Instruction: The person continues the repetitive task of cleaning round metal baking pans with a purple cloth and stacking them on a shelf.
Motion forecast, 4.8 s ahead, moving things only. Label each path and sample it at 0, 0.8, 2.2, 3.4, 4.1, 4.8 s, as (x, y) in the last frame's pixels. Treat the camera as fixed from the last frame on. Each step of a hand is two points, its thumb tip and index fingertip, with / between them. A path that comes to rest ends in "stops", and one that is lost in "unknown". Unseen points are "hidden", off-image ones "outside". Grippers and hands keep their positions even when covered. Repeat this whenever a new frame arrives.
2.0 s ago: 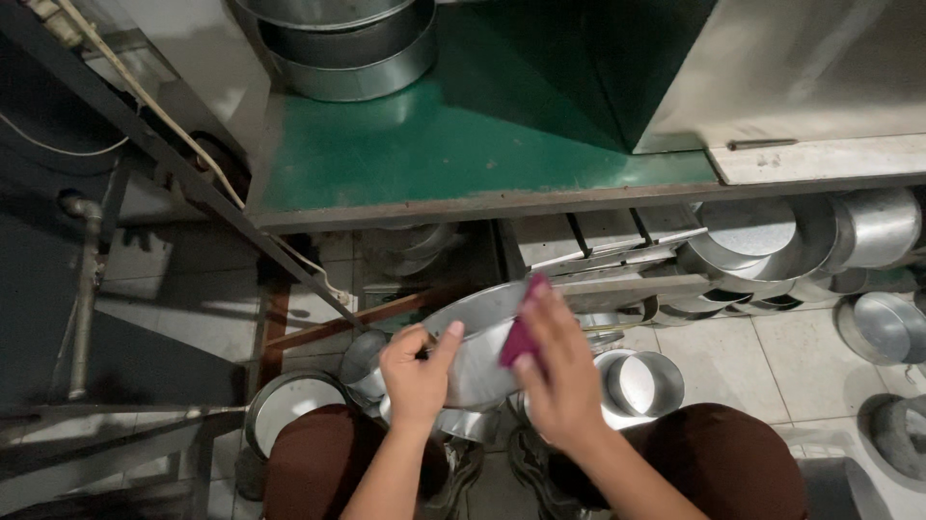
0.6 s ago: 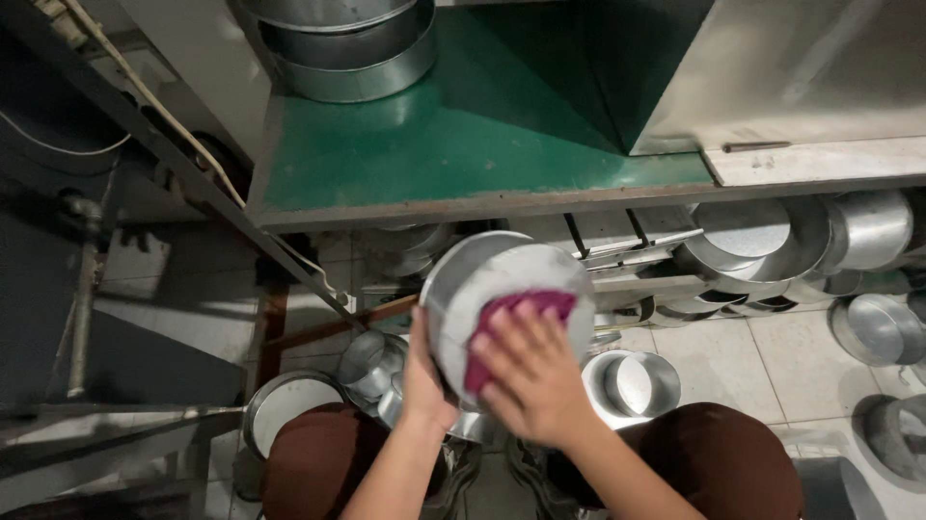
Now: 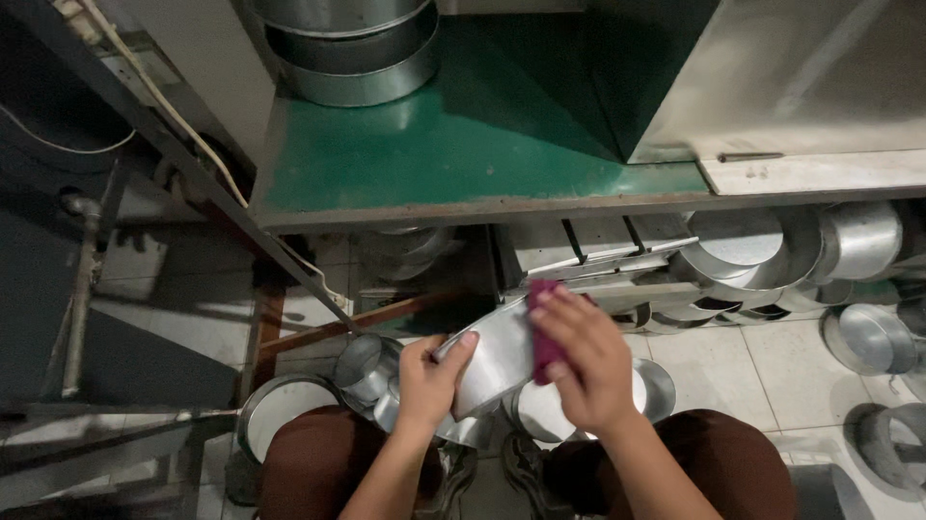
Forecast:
round metal baking pan: (495, 357) (506, 362) (502, 336) (546, 376) (536, 371) (537, 370)
purple cloth: (550, 331) (573, 312) (584, 335) (528, 328) (523, 341) (513, 340)
left hand: (470, 335)/(443, 374) (416, 342)/(408, 374) (481, 354)/(444, 290) (493, 375)/(492, 308) (482, 371)/(483, 302) (490, 369)/(485, 302)
right hand: (559, 359)/(538, 311) (584, 306)/(549, 287) (635, 289)/(579, 282) (512, 372)/(490, 328) (537, 390)/(494, 357) (525, 389)/(495, 369)

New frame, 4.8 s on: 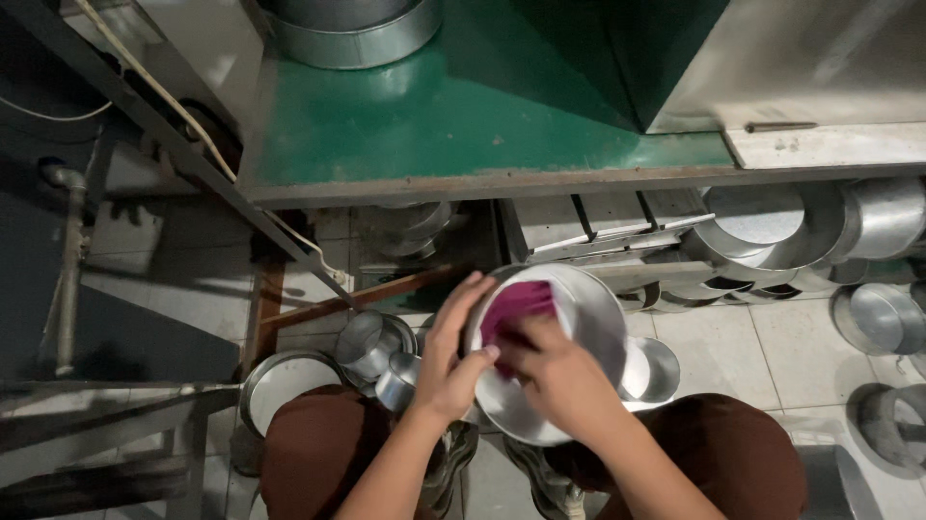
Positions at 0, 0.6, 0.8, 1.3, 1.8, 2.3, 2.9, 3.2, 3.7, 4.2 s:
round metal baking pan: (544, 354) (528, 342) (542, 347) (541, 342) (536, 342) (540, 355) (516, 334) (523, 335) (556, 345) (565, 351)
purple cloth: (518, 321) (502, 379) (507, 386) (507, 338) (519, 342) (542, 322) (545, 327) (494, 392) (539, 311) (557, 310)
left hand: (495, 353)/(490, 283) (488, 349)/(478, 281) (497, 353)/(490, 284) (488, 344)/(481, 278) (485, 348)/(475, 277) (485, 356)/(484, 285) (472, 343)/(465, 274) (487, 347)/(480, 283) (495, 330)/(487, 278) (522, 341)/(521, 290)
right hand: (529, 370)/(499, 350) (516, 369)/(509, 357) (504, 363)/(487, 356) (513, 383)/(485, 355) (531, 388)/(521, 376) (543, 364)/(517, 333) (547, 383)/(520, 368) (492, 376)/(476, 362) (565, 298)/(550, 289) (562, 304)/(552, 295)

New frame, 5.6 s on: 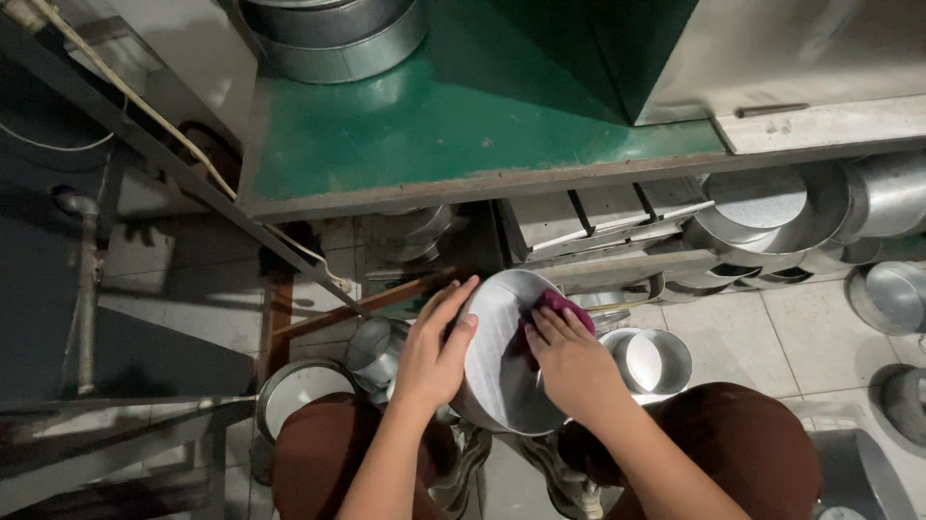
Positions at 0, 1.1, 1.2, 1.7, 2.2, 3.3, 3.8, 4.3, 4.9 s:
round metal baking pan: (509, 351) (531, 347) (543, 366) (551, 371) (537, 354) (543, 365) (542, 355) (535, 346) (515, 334)
purple cloth: (556, 322) (514, 328) (537, 313) (540, 312) (503, 343) (529, 309) (511, 313) (501, 336) (508, 351)
left hand: (472, 318)/(476, 278) (470, 320)/(477, 281) (482, 328)/(491, 287) (491, 335)/(502, 293) (476, 326)/(485, 283) (480, 329)/(491, 287) (474, 323)/(484, 280) (474, 326)/(478, 277) (461, 323)/(458, 275)
right hand: (550, 351)/(530, 325) (538, 370)/(504, 330) (538, 351)/(525, 305) (529, 352)/(508, 311) (517, 379)/(481, 359) (517, 349)/(503, 319) (519, 373)/(508, 369) (511, 379)/(486, 366) (526, 377)/(510, 352)

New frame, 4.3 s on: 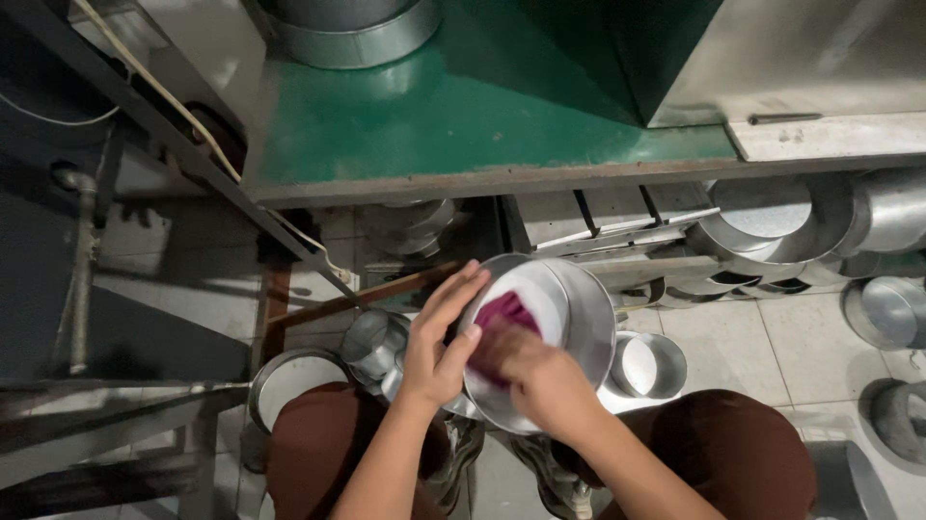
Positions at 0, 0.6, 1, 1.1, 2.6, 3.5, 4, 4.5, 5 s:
round metal baking pan: (538, 344) (518, 331) (527, 327) (511, 308) (517, 311) (516, 309) (507, 302) (501, 308) (511, 311)
purple cloth: (502, 332) (508, 348) (522, 345) (554, 318) (613, 276) (518, 320) (504, 352) (535, 306) (556, 284)
left hand: (477, 321)/(483, 272) (464, 317)/(462, 269) (493, 335)/(490, 280) (505, 339)/(497, 285) (430, 289)/(460, 298) (423, 290)/(460, 290) (412, 291)/(453, 292) (410, 289)/(445, 290) (425, 283)/(463, 301)
right hand: (510, 376)/(486, 362) (525, 375)/(509, 348) (525, 334)/(511, 316) (565, 294)/(544, 287) (602, 289)/(601, 273) (507, 358)/(493, 320) (491, 398)/(475, 354) (524, 349)/(522, 295) (534, 328)/(524, 287)

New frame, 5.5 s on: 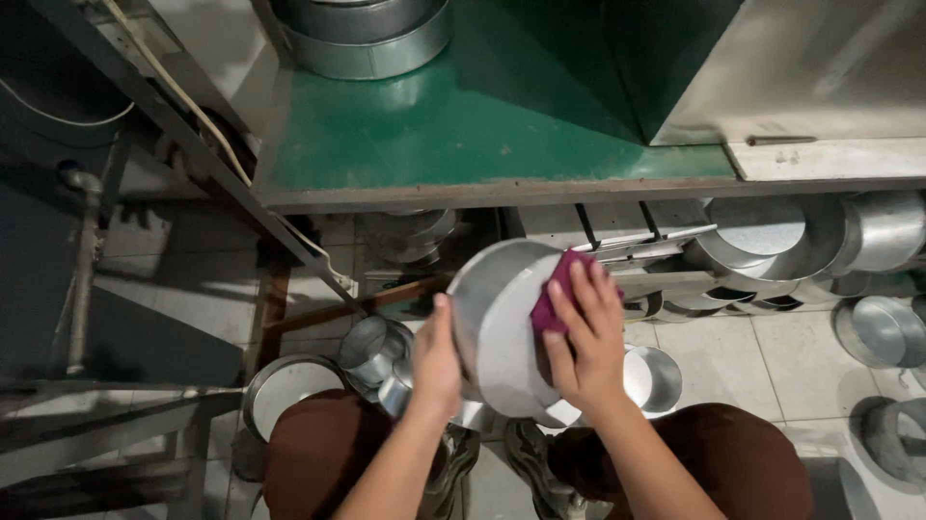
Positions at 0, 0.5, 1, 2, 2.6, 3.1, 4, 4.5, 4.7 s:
round metal baking pan: (521, 328) (515, 322) (522, 332) (496, 335) (517, 324) (540, 304) (531, 340) (552, 355) (540, 348)
purple cloth: (569, 293) (563, 292) (572, 296) (552, 304) (590, 349) (638, 320) (567, 290) (528, 317) (522, 331)
left hand: (446, 292)/(479, 313) (434, 284)/(468, 304) (464, 301)/(487, 325) (503, 338)/(471, 370) (439, 301)/(437, 329) (431, 286)/(450, 287) (513, 342)/(476, 282) (513, 359)/(493, 288) (498, 352)/(481, 285)
right hand: (543, 337)/(542, 293) (538, 332)/(540, 283) (555, 322)/(568, 269) (552, 319)/(544, 280) (594, 289)/(566, 296) (648, 304)/(641, 331) (560, 312)/(566, 279) (525, 357)/(515, 335) (539, 359)/(520, 322)

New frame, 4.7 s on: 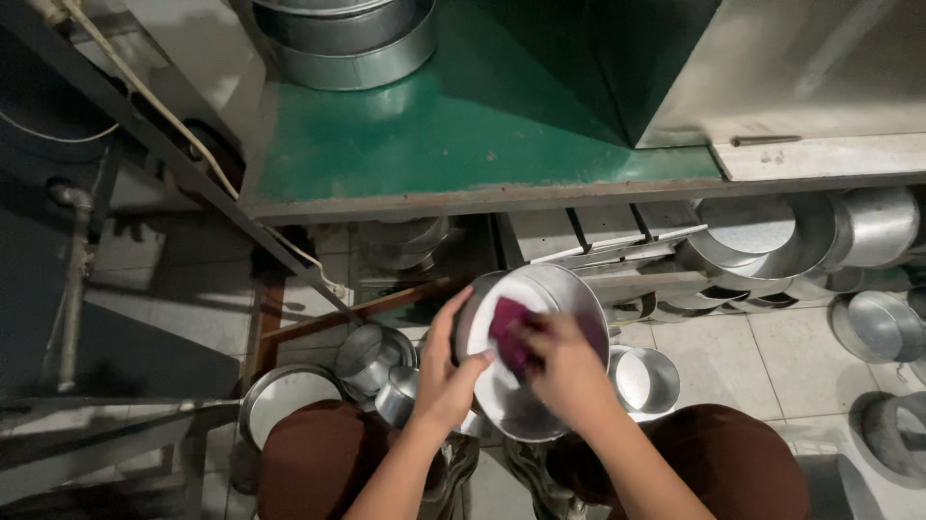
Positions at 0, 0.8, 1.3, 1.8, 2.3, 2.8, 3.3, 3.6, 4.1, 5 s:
round metal baking pan: (532, 351) (532, 349) (537, 362) (535, 360) (547, 369) (549, 370) (518, 345) (535, 352) (523, 343) (523, 313)
purple cloth: (515, 334) (504, 377) (514, 356) (525, 322) (531, 319) (531, 310) (515, 365) (498, 369) (565, 336) (539, 331)
left hand: (490, 356)/(472, 289) (484, 355)/(470, 287) (490, 357)/(482, 291) (484, 353)/(480, 290) (501, 364)/(495, 295) (503, 365)/(496, 297) (479, 349)/(461, 285) (488, 352)/(475, 288) (473, 330)/(459, 279) (521, 371)/(486, 289)
right hand: (533, 362)/(513, 326) (521, 395)/(488, 389) (528, 383)/(506, 366) (534, 357)/(510, 335) (514, 361)/(497, 329) (510, 358)/(490, 340) (529, 388)/(515, 375) (499, 357)/(485, 344) (553, 369)/(545, 366) (554, 308)/(534, 304)

